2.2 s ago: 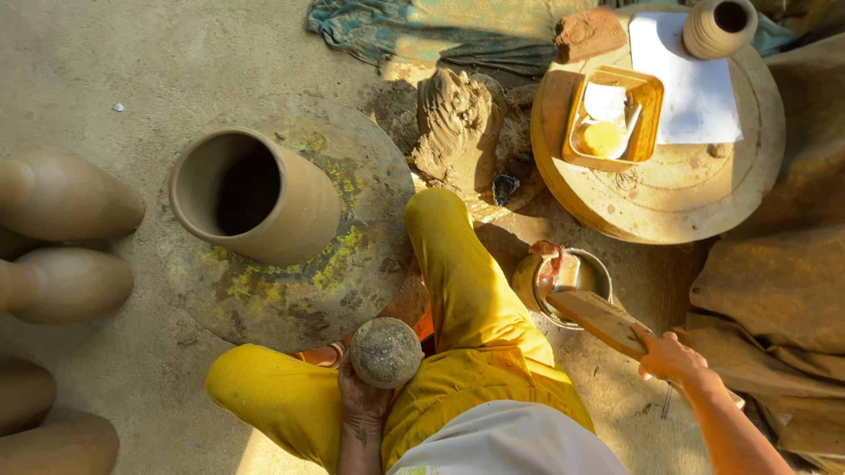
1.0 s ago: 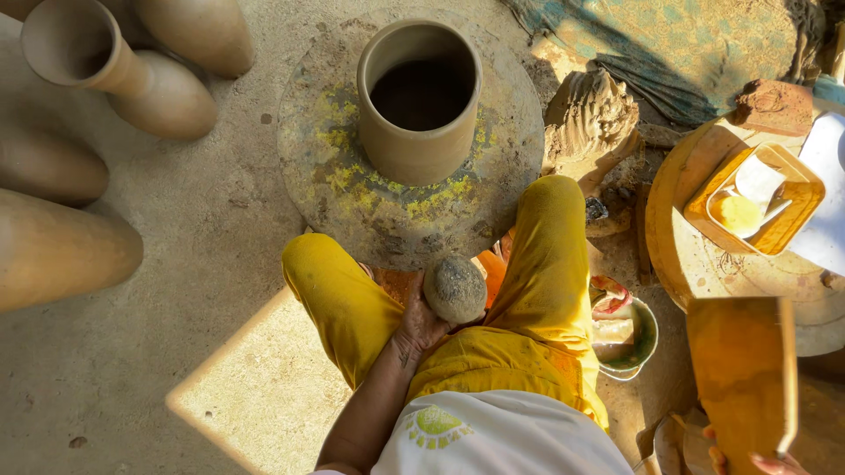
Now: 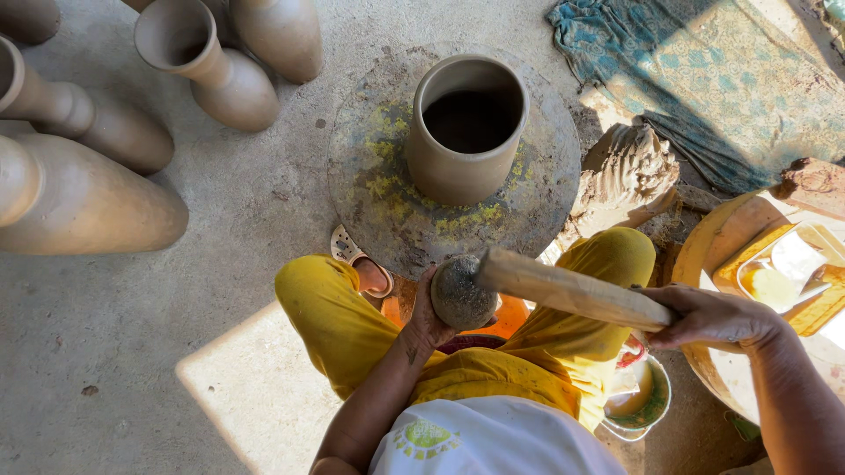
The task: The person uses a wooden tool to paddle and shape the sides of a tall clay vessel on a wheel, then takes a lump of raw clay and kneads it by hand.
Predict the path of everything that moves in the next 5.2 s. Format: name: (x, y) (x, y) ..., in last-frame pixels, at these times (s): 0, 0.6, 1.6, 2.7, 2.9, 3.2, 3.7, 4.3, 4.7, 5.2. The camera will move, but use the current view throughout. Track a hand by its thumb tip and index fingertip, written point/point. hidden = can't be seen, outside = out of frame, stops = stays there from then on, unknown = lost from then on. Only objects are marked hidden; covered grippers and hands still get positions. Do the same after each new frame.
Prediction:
wooden paddle: (578, 293) (586, 279) (577, 153) (532, 147) (560, 163) (544, 161) (485, 162) (489, 148) (482, 162) (549, 156)
round anvil stone: (462, 292) (456, 284) (470, 117) (433, 149) (434, 153) (429, 160) (432, 160) (436, 159) (426, 166) (425, 164)
tall cylindrical clay vessel: (466, 128) (466, 128) (466, 128) (433, 153) (431, 151) (426, 156) (419, 151) (419, 152) (413, 156) (419, 162)
round pottery wheel with yellow stains: (453, 161) (453, 161) (453, 161) (456, 177) (454, 178) (453, 181) (455, 177) (457, 176) (451, 179) (451, 180)
left hand: (430, 262)/(472, 263) (421, 254)/(460, 248) (495, 108)/(463, 83) (452, 111)/(447, 136) (454, 113)/(447, 135) (449, 125)/(444, 144) (453, 121)/(447, 148) (450, 121)/(460, 150) (445, 133)/(446, 154) (441, 132)/(443, 153)
right hand: (638, 348)/(612, 307) (650, 340)/(628, 307) (539, 205)/(589, 184) (507, 204)/(554, 155) (499, 206)/(520, 186) (494, 213)/(515, 183) (491, 224)/(511, 179) (493, 218)/(510, 154) (495, 228)/(508, 178) (499, 220)/(525, 176)

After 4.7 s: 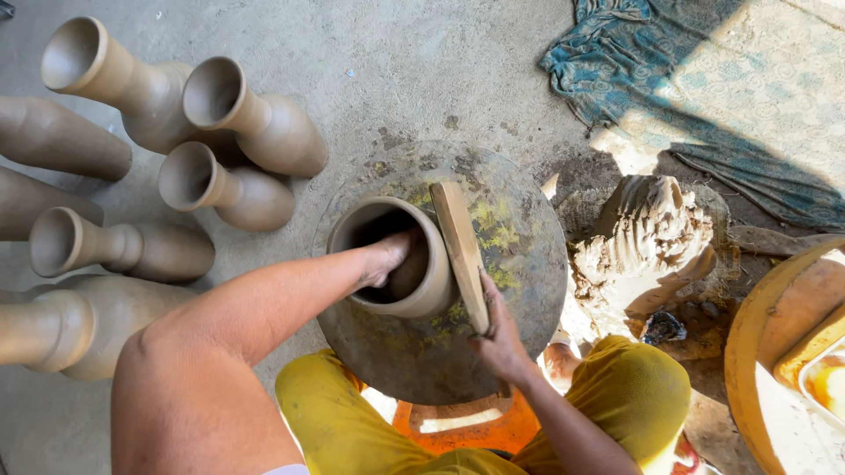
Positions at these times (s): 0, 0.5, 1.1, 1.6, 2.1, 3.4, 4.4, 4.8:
wooden paddle: (462, 261) (537, 248) (469, 274) (478, 275) (471, 267) (474, 264) (566, 254) (521, 275)
tall cylindrical clay vessel: (393, 257) (402, 261) (396, 269) (401, 272) (400, 265) (405, 261) stops
right hand: (482, 338)/(495, 274) (484, 331)/(511, 274) (471, 350)/(483, 279) (491, 335)/(502, 278) (470, 349)/(486, 274) (479, 340)/(491, 274) (491, 326)/(525, 285) (487, 346)/(508, 284)

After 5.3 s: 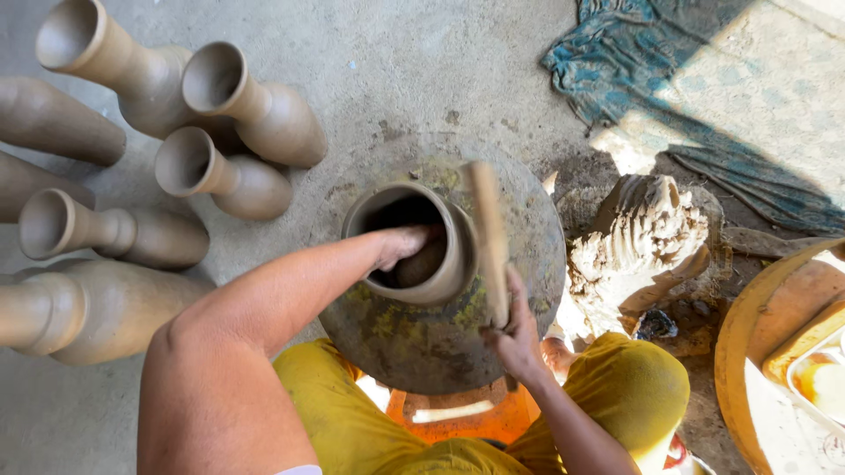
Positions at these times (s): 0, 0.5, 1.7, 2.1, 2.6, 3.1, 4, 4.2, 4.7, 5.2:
wooden paddle: (490, 251) (474, 244) (470, 251) (468, 256) (542, 240) (476, 237) (467, 259) (514, 237) (471, 261) (522, 247)
right hand: (484, 327)/(510, 276) (488, 329)/(506, 261) (483, 325)/(493, 254) (496, 332)/(504, 278) (496, 324)/(523, 275) (487, 318)/(507, 258) (498, 324)/(503, 265) (496, 321)/(521, 261) (497, 329)/(507, 266) (493, 328)/(527, 277)

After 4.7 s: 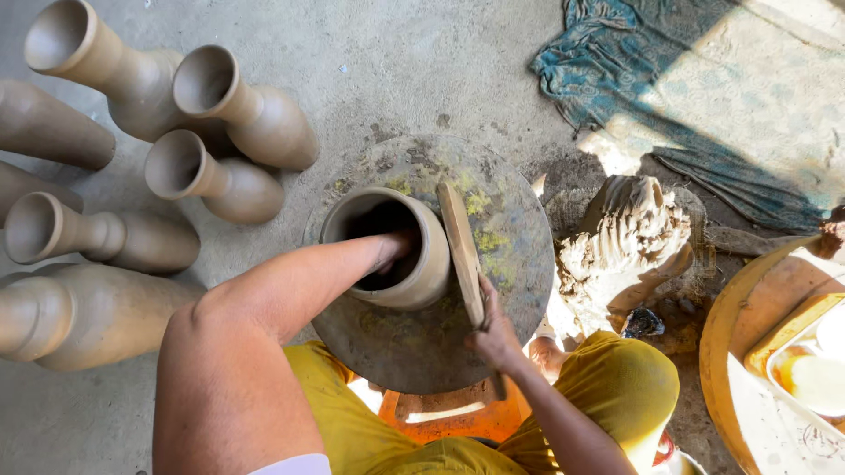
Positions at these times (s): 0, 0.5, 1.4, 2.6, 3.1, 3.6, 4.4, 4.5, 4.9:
wooden paddle: (462, 261) (511, 247) (469, 256) (472, 266) (491, 257) (476, 254) (474, 268) (472, 256) (467, 252)
left hand: (424, 231)/(420, 239) (424, 231)/(420, 239) (430, 229)/(425, 236) (434, 235)/(428, 240) (436, 231)/(428, 235) (438, 232)/(430, 236) (439, 227)/(432, 231) (437, 229)/(431, 232) (428, 211)/(427, 219)
right hand: (488, 328)/(497, 265) (484, 327)/(517, 277) (476, 334)/(485, 269) (481, 336)/(499, 273) (482, 326)/(506, 260) (473, 331)/(489, 263) (472, 334)/(504, 273) (472, 333)/(489, 267) (485, 326)/(501, 268)

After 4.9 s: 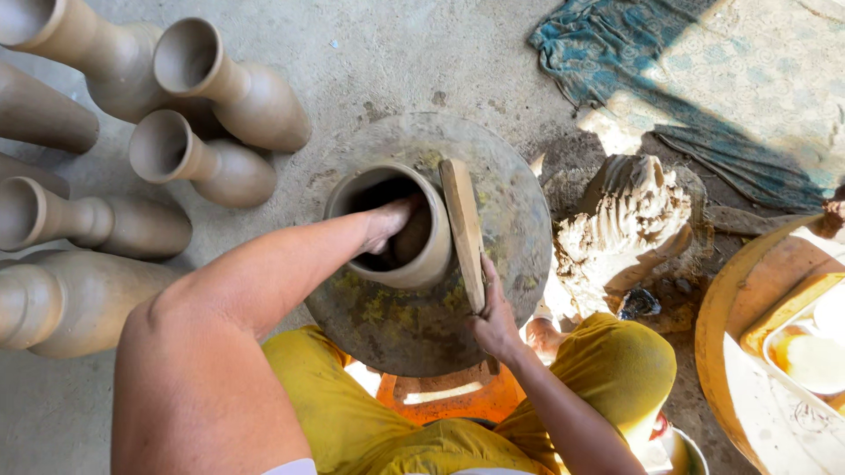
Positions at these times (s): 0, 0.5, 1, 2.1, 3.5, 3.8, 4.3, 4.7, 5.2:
wooden paddle: (463, 240) (460, 236) (466, 238) (465, 222) (483, 219) (456, 226) (464, 235) (466, 235) (461, 227)
round anvil stone: (411, 232) (407, 230) (408, 228) (404, 220) (394, 217) (402, 218) (399, 225) stops
round pottery wheel with yellow stains: (426, 244) (426, 246) (428, 252) (418, 254) (421, 251) (425, 251) (421, 257) stops
left hand: (423, 199)/(423, 208) (417, 196)/(433, 216) (416, 194)/(414, 202) (409, 194)/(396, 178) (396, 193)/(386, 178) (394, 191)/(388, 182) (403, 200)/(394, 191) stops
right hand: (483, 314)/(499, 255) (468, 316)/(480, 246) (486, 316)/(493, 257) (483, 306)/(493, 243) (479, 305)/(497, 250) (468, 309)/(477, 244) (486, 316)/(497, 256) (482, 315)/(491, 254) (480, 307)/(483, 241)

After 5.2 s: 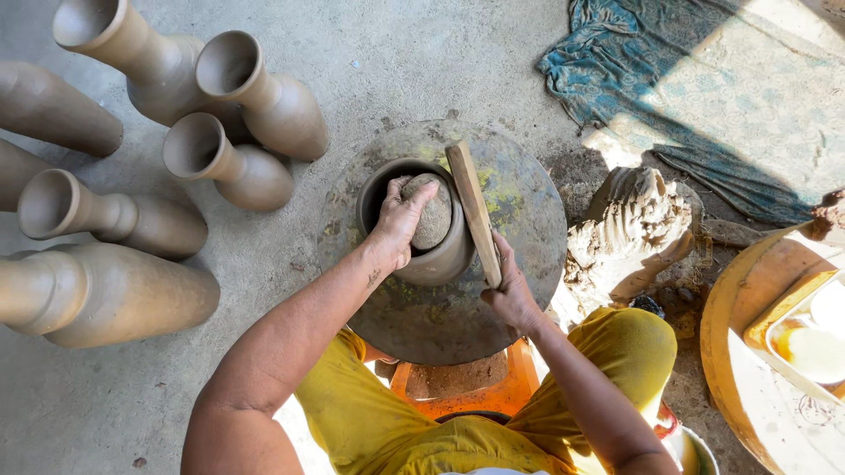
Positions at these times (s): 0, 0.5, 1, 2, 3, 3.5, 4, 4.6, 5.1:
wooden paddle: (474, 219) (501, 221) (507, 229) (479, 227) (530, 220) (501, 208) (509, 232) (526, 217) (479, 229)
left hand: (435, 186)/(417, 178) (435, 189)/(418, 189) (442, 194)/(421, 186) (447, 200)/(420, 184) (449, 201)/(417, 185) (448, 187)/(418, 177) stops
right hand: (488, 294)/(494, 232) (496, 299)/(513, 243) (484, 304)/(499, 255) (487, 301)/(503, 243) (494, 295)/(522, 243) (496, 287)/(516, 227) (504, 290)/(517, 232) (490, 287)/(520, 231) (491, 304)/(501, 244)

